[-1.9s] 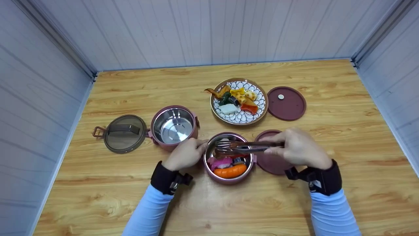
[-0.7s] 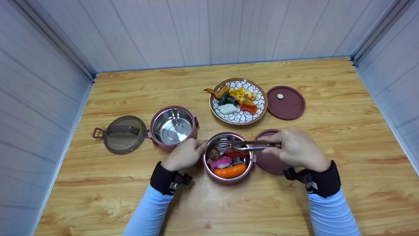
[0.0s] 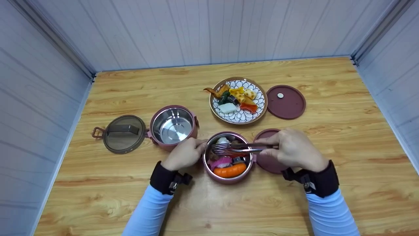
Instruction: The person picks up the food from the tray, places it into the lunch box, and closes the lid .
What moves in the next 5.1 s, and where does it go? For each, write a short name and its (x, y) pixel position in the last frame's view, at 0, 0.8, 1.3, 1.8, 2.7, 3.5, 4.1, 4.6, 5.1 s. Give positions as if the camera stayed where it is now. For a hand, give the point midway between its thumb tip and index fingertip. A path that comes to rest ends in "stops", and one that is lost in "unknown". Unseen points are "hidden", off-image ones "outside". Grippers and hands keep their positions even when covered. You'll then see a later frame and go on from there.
metal tongs: (245, 148) (270, 116) (269, 114) (266, 111) (272, 110) (264, 145) (264, 146) (267, 117) (268, 111)
red-orange food slice: (249, 107) (249, 107) (249, 107) (248, 107) (251, 110) (234, 152) stops
right hand: (256, 148) (280, 121) (280, 117) (277, 115) (281, 110) (277, 142) (276, 142) (283, 118) (277, 113)

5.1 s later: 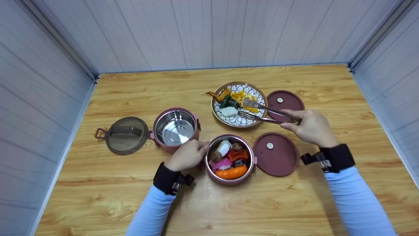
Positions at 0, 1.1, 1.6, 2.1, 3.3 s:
metal tongs: (268, 115) (254, 120) (255, 120) (257, 120) (202, 114)
white food piece: (228, 111) (233, 114) (236, 115) (238, 116) (181, 117)
left hand: (206, 149) (164, 120) (151, 125) stops
right hand: (277, 117) (262, 122) (265, 124) (267, 123) (212, 111)

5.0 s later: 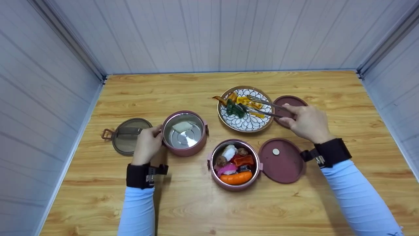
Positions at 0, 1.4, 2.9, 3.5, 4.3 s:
metal tongs: (267, 109) (274, 123) (211, 123) (193, 132) (254, 101)
yellow toasted food chunk: (249, 103) (251, 106) (188, 128) (176, 138) (175, 135)
right hand: (279, 111) (283, 127) (223, 124) (201, 134) (262, 107)

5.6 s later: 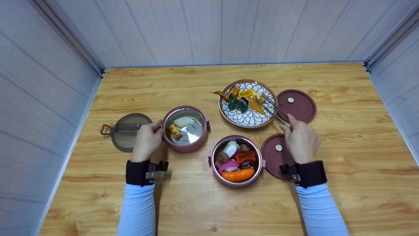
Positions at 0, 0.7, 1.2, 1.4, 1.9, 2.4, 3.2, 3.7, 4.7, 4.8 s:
metal tongs: (274, 110) (280, 112) (254, 118) (229, 123) (203, 130) (204, 132) (206, 128) (203, 132) (201, 125) (201, 124)
yellow toasted food chunk: (259, 98) (256, 93) (217, 102) (193, 116) (179, 136) (178, 138) (181, 139) (183, 138) (188, 131) (188, 131)
right hand: (283, 119) (288, 117) (263, 123) (241, 125) (212, 129) (213, 132) (215, 127) (211, 132) (210, 126) (210, 124)

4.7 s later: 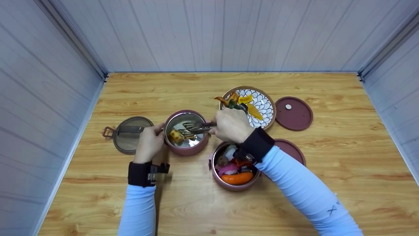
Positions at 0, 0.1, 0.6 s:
metal tongs: (202, 128) (202, 128) (236, 93)
right hand: (211, 130) (211, 127) (243, 94)

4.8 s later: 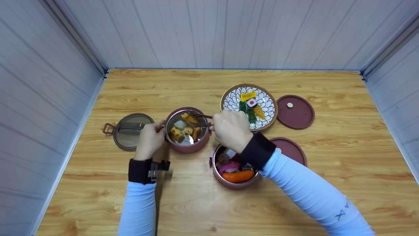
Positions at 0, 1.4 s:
metal tongs: (204, 121) (227, 103)
right hand: (213, 126) (234, 109)

